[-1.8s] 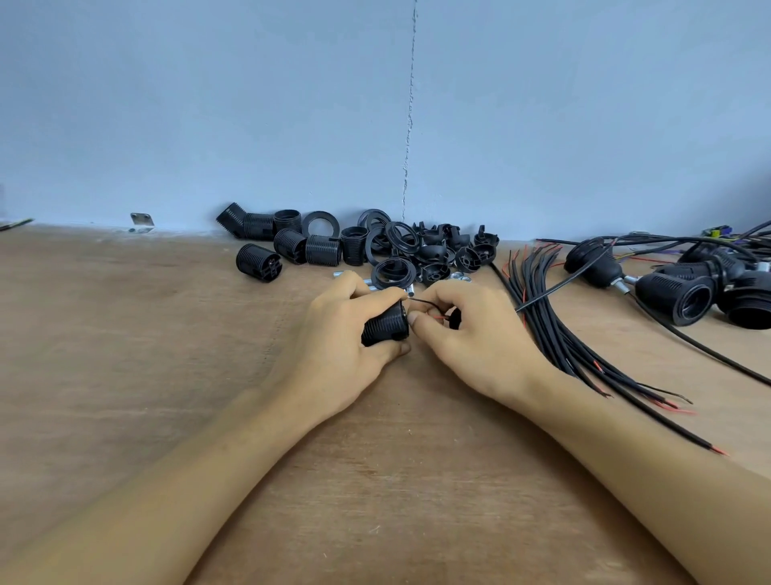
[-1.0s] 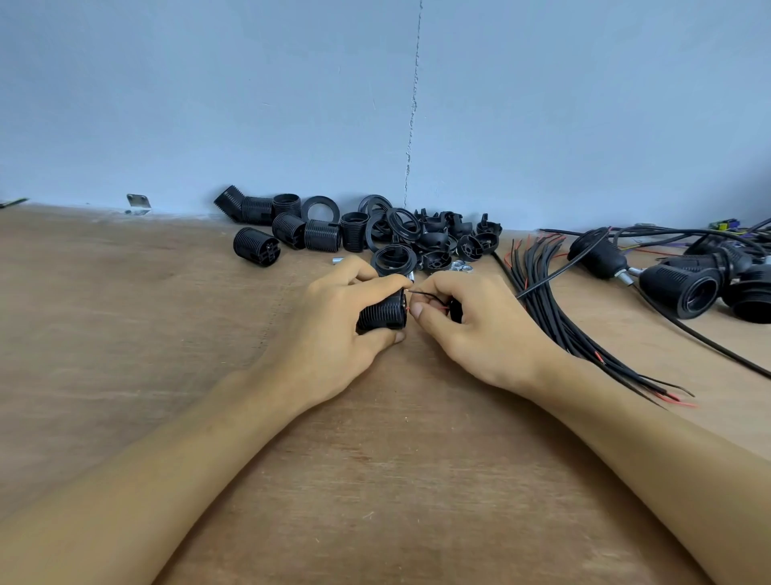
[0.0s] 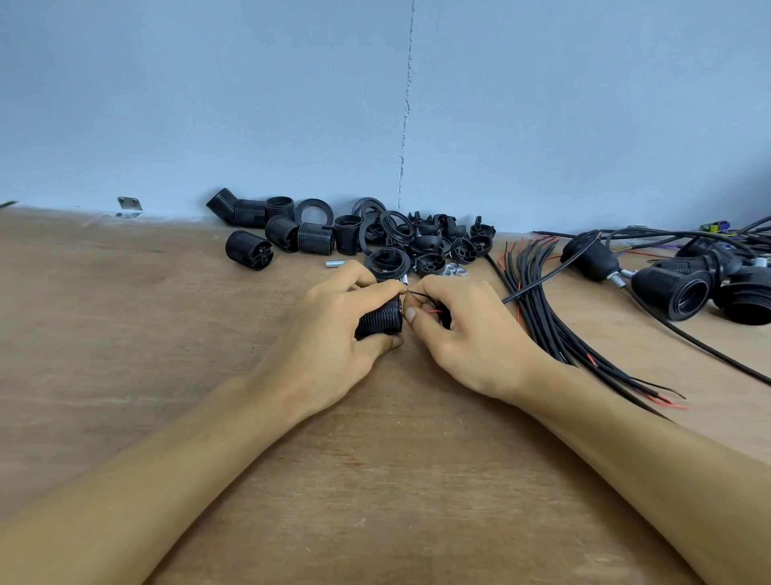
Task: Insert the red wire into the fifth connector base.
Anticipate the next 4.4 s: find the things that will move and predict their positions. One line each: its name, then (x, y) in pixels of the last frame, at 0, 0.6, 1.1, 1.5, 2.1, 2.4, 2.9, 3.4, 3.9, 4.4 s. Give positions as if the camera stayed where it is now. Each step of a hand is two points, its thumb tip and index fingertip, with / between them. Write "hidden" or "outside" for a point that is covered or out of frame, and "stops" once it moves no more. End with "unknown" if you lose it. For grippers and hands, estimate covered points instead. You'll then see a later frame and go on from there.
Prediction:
black two-wire cable with socket cap: (443, 315) (450, 310) (448, 318) (448, 324) (438, 329) (438, 330) (442, 329) (442, 329) (442, 326) (448, 304)
right hand: (413, 309)/(422, 324) (407, 307)/(403, 301) (406, 287)/(394, 280) (418, 293)/(411, 290) (414, 297)/(407, 294) (409, 299)/(411, 293) (409, 300)/(411, 292) (410, 299)/(414, 290) (417, 293)/(415, 284) (405, 291)/(401, 284)

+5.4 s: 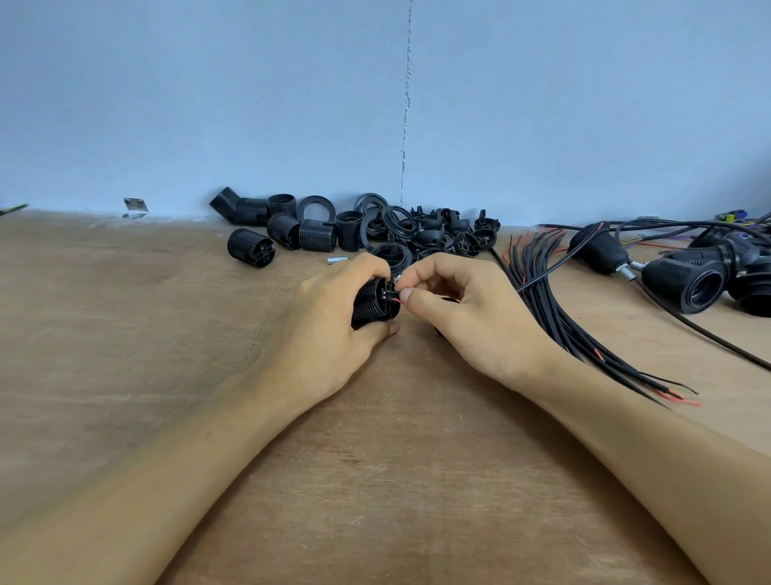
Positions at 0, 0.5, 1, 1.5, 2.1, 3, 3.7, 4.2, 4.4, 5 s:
black threaded connector base: (375, 303) (376, 304) (375, 304) (374, 304) (374, 305) (369, 303) (368, 303) (364, 308) (364, 307) (355, 302)
black two-wire cable with socket cap: (447, 299) (446, 300) (446, 308) (442, 310) (438, 314) (448, 306) (443, 310) (447, 304) (440, 319) (450, 297)
left hand: (396, 325)/(389, 287) (394, 324)/(391, 282) (394, 323)/(389, 280) (393, 322)/(388, 280) (393, 323)/(392, 284) (390, 322)/(385, 283) (394, 323)/(380, 285) (377, 326)/(379, 314) (376, 327)/(388, 290) (373, 322)/(364, 282)

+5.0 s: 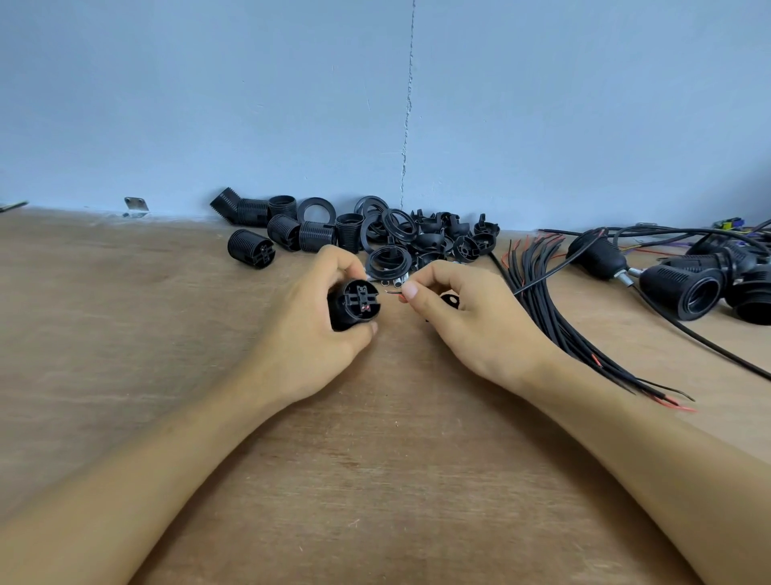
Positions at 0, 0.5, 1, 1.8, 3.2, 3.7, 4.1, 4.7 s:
black two-wire cable with socket cap: (449, 300) (446, 303) (443, 308) (516, 282) (504, 286) (502, 289) (497, 289) (510, 281)
left hand: (373, 325)/(364, 285) (395, 335)/(374, 290) (399, 325)/(369, 287) (386, 322)/(375, 288) (388, 326)/(383, 298) (392, 329)/(384, 300) (400, 329)/(392, 302) (393, 325)/(382, 289)
right hand: (405, 285)/(404, 301) (397, 293)/(401, 305) (395, 284)/(403, 292) (401, 303)/(401, 305) (400, 309)/(399, 308) (398, 312)/(401, 309) (394, 314)/(397, 311) (412, 283)/(412, 289)

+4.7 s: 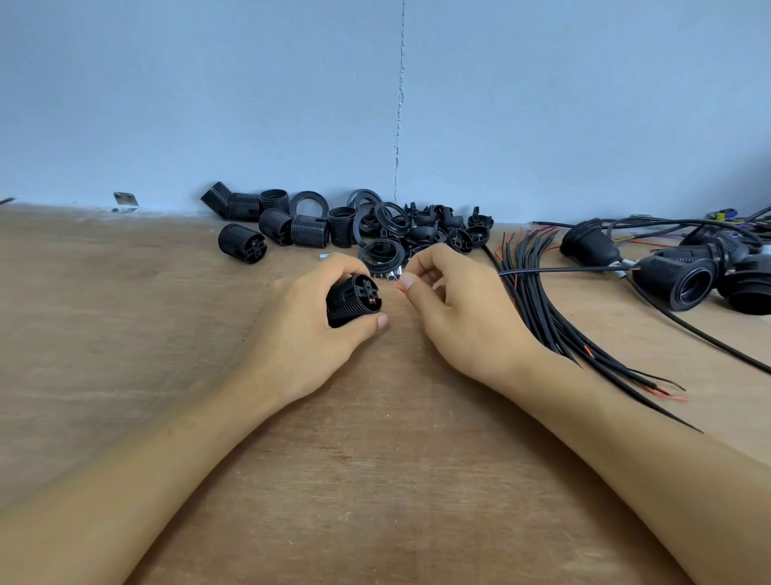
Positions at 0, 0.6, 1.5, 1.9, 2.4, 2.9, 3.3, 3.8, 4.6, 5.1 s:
black threaded connector base: (353, 300) (352, 303) (356, 307) (355, 305) (358, 308) (364, 309) stops
black two-wire cable with socket cap: (502, 273) (494, 276) (485, 277) (494, 275) (484, 278) (485, 277) (486, 279) (487, 278) (513, 275) (509, 274)
left hand: (385, 318)/(373, 282) (380, 327)/(370, 290) (385, 325)/(377, 286) (384, 327)/(376, 286) (386, 326)/(378, 286) (390, 323)/(383, 297) (392, 319)/(381, 303) (383, 317)/(377, 301) (397, 328)/(393, 280) (397, 324)/(384, 284)
right hand: (403, 276)/(404, 282) (389, 300)/(386, 307) (397, 310)/(386, 317) (392, 303)/(382, 301) (393, 305)/(390, 317) (397, 306)/(393, 316) (398, 304)/(393, 317) (394, 304)/(387, 313) (417, 283)/(387, 301) (414, 301)/(390, 301)

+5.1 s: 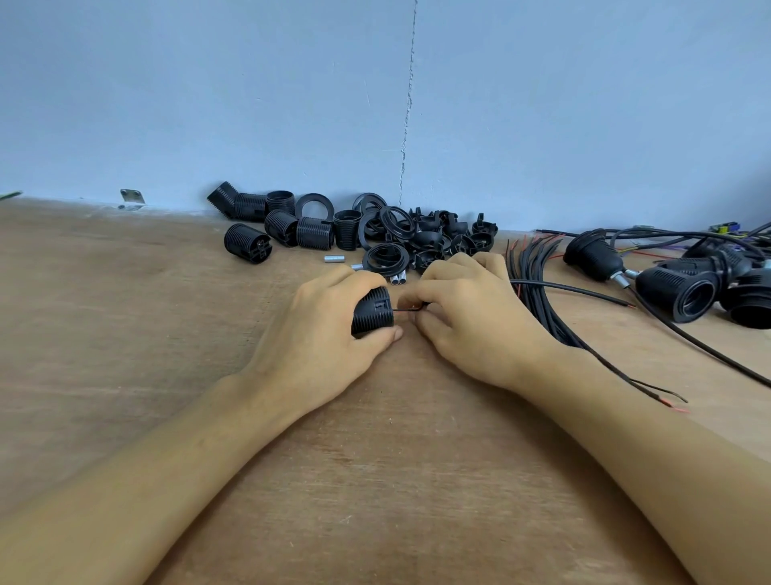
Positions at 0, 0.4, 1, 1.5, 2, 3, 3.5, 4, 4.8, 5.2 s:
right hand: (418, 305)/(394, 305) (417, 302)/(398, 290) (396, 295)/(389, 301) (399, 299)/(397, 291) (400, 294)/(398, 284) (410, 290)/(397, 285) (412, 296)/(402, 293) (409, 298)/(401, 296) (412, 299)/(401, 297) (410, 295)/(397, 292)

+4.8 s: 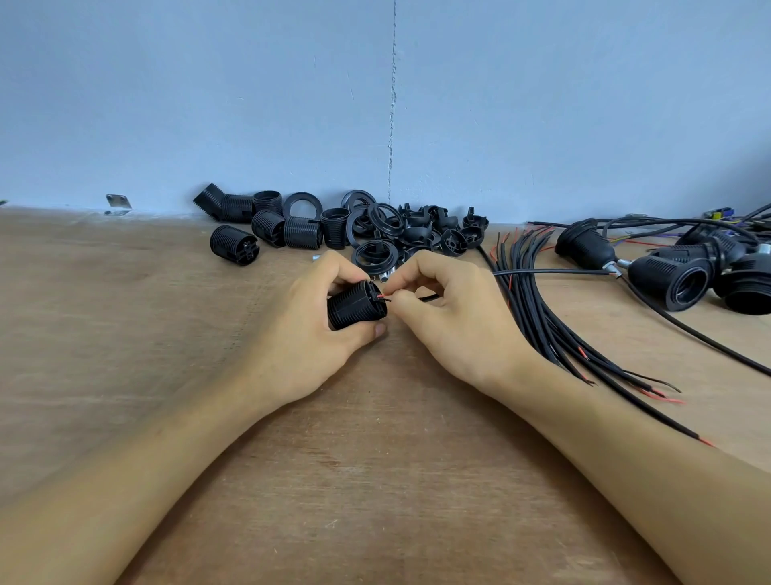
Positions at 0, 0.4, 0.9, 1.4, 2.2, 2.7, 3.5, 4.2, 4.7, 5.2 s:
left hand: (390, 327)/(370, 283) (385, 321)/(366, 282) (386, 322)/(359, 283) (371, 322)/(358, 286) (371, 317)/(357, 282) (373, 316)/(370, 280) (379, 319)/(365, 282) (381, 323)/(370, 287) stops

